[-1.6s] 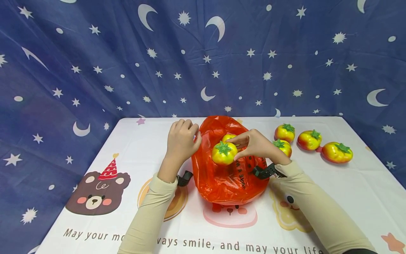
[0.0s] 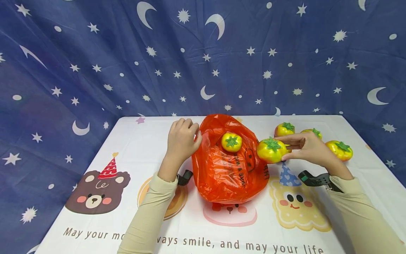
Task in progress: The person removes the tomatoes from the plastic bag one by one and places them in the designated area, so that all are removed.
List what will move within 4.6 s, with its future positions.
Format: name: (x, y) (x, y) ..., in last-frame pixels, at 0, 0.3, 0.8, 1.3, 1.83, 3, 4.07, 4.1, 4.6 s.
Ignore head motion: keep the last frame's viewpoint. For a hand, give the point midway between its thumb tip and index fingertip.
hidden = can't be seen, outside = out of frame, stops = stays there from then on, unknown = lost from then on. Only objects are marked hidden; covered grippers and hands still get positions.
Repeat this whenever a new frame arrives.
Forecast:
yellow-red tomato: (271, 150) (282, 149) (299, 148) (307, 150) (308, 151) (306, 153) stops
right hand: (278, 148) (289, 148) (306, 149) (315, 152) (316, 153) (312, 154) (318, 150) (318, 149) (313, 138)

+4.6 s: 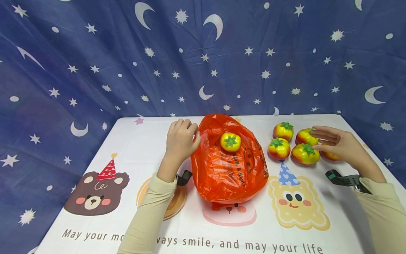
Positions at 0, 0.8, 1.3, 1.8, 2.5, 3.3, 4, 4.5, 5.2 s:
yellow-red tomato: (230, 142) (230, 142) (230, 142) (230, 142) (230, 142) (230, 141) (230, 142) (230, 140) (239, 139)
right hand: (311, 138) (274, 133) (252, 133) (239, 139) (234, 141) (235, 142) (234, 143) (234, 141) (244, 141)

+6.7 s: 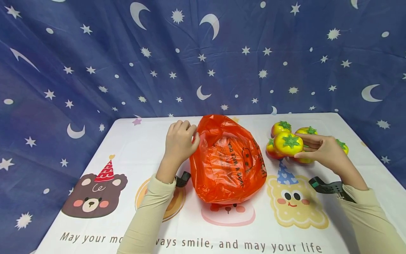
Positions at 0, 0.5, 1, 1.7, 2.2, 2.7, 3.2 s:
yellow-red tomato: (289, 144) (301, 145) (316, 146) (333, 156) (335, 164) (334, 167) hidden
right hand: (295, 146) (309, 147) (322, 148) (339, 158) (342, 166) (340, 168) unknown

